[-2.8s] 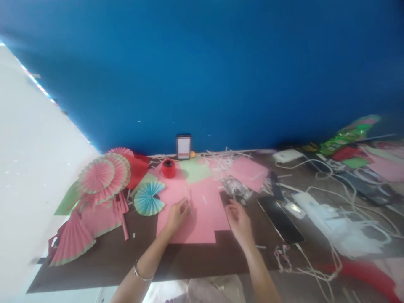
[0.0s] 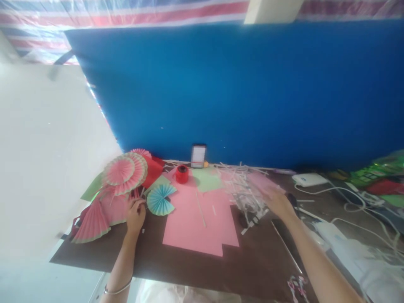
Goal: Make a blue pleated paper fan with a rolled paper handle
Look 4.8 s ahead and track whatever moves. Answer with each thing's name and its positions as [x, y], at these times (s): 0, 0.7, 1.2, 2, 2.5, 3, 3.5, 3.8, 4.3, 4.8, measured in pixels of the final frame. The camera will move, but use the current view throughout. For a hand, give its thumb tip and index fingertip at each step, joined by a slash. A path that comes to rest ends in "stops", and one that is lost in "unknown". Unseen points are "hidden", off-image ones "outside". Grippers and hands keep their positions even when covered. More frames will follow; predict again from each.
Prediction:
blue pleated paper fan: [161, 199] [137, 179] [132, 187] [180, 198] stops
thin roll of white double-sided tape: hidden [154, 196] [169, 204] [201, 220] [198, 220] [198, 219] [200, 222] stops
left hand: [142, 203]/[146, 201] [126, 192]/[125, 191] [124, 203]/[124, 201] [194, 212]/[196, 207] [192, 211]/[194, 211] [189, 212]/[194, 208] [199, 225]/[203, 212] [198, 226]/[202, 214] [201, 226]/[203, 218] [203, 229]/[207, 222]
right hand: [268, 191]/[262, 190] [208, 217]/[203, 214] unknown

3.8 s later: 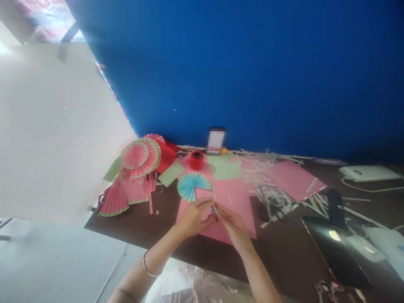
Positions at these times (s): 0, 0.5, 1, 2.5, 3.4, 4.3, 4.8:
blue pleated paper fan: [194, 186] [194, 186] [194, 186] [194, 186] [194, 186] [199, 189] [206, 210]
thin roll of white double-sided tape: [214, 213] [214, 211] [215, 214] [231, 229] [240, 256] [231, 244] [227, 238]
left hand: [211, 215]/[217, 203] [215, 215]/[218, 207] [217, 219]/[222, 212] [226, 219]/[228, 225] [190, 195]/[189, 194] [200, 187]/[199, 188] [212, 205]/[209, 206]
right hand: [217, 213]/[214, 202] [217, 211]/[215, 204] [216, 216]/[218, 207] [235, 226]/[233, 225] [229, 222]/[230, 225] [233, 221]/[234, 223] [222, 217]/[223, 222]

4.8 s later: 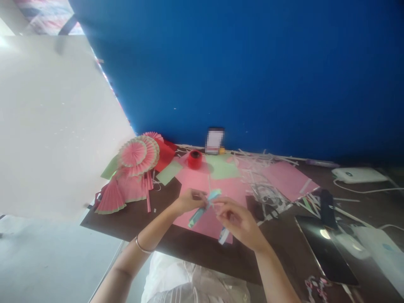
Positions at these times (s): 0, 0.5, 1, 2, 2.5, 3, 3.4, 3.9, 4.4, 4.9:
blue pleated paper fan: [204, 209] [201, 216] [205, 218] [216, 202] [209, 202] [205, 194] [208, 193] [213, 196] [215, 200] [213, 205]
thin roll of white double-sided tape: [224, 236] [224, 229] [223, 232] [224, 221] [221, 231] [218, 239] [215, 248] [219, 245] [220, 243] [219, 241]
left hand: [209, 204]/[206, 205] [209, 207]/[207, 202] [209, 215]/[214, 206] [206, 223]/[207, 231] [213, 208]/[213, 202] [206, 199]/[202, 198] [209, 204]/[207, 202] [211, 206]/[212, 202] [217, 213]/[213, 207] [213, 209]/[214, 210]
right hand: [219, 216]/[220, 220] [220, 208]/[218, 206] [217, 210]/[213, 207] [233, 208]/[246, 206] [231, 214]/[234, 217] unknown

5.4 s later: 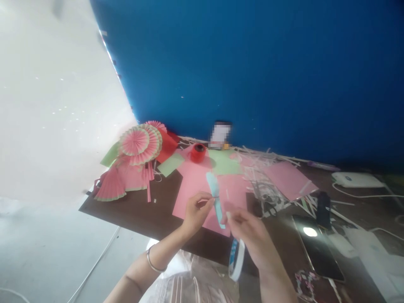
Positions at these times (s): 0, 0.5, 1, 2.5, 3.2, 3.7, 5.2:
blue pleated paper fan: [215, 196] [215, 193] [215, 192] [203, 182] [200, 181] [198, 181] [191, 199]
thin roll of white double-sided tape: [237, 258] [221, 236] [221, 236] [219, 220] [220, 219] [222, 215] hidden
left hand: [214, 199]/[215, 202] [214, 202]/[216, 205] [216, 204]/[217, 206] [203, 187]/[202, 190] [199, 184]/[199, 188] [195, 186]/[192, 182] [212, 198]/[214, 202]
right hand: [229, 214]/[228, 219] [220, 205]/[220, 213] [218, 204]/[220, 213] [213, 199]/[213, 205] [211, 205]/[218, 200] [215, 202]/[217, 204] [222, 204]/[219, 206]

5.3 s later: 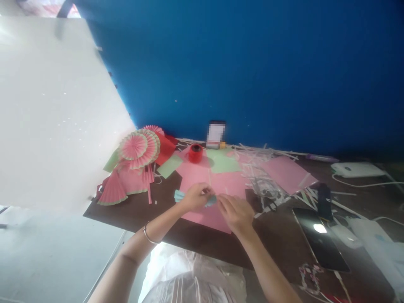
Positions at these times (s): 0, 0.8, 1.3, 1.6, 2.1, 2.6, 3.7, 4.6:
blue pleated paper fan: [189, 199] [193, 192] [197, 197] [200, 202] [207, 198] [207, 203] [198, 185] [200, 181]
thin roll of white double-sided tape: hidden [233, 203] [239, 183] stops
left hand: [211, 191]/[212, 195] [201, 181]/[202, 177] [206, 184]/[207, 181] [211, 191]/[209, 188] [205, 200]/[203, 196] [209, 204]/[205, 200] [204, 193]/[205, 194] [207, 202]/[205, 195]
right hand: [221, 200]/[218, 201] [243, 196]/[246, 191] [226, 191]/[225, 185] [216, 185]/[215, 185] [223, 186]/[221, 185] [222, 187]/[220, 185] [214, 202]/[216, 200] [211, 204]/[209, 201]

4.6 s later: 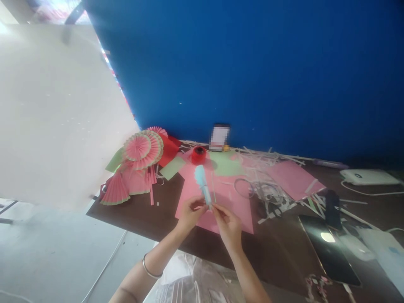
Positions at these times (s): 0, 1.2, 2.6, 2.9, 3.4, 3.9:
blue pleated paper fan: [203, 183] [200, 181] [190, 182] [190, 181] [191, 180] [193, 179]
left hand: [210, 205]/[208, 199] [208, 204]/[206, 200] [191, 203]/[188, 195] [193, 201]/[192, 191] [195, 200]/[193, 192] [198, 200]/[195, 191]
right hand: [214, 208]/[212, 204] [212, 206]/[206, 202] [217, 181]/[217, 183] [216, 181]/[216, 184] [214, 181]/[214, 182] [215, 182]/[213, 181]

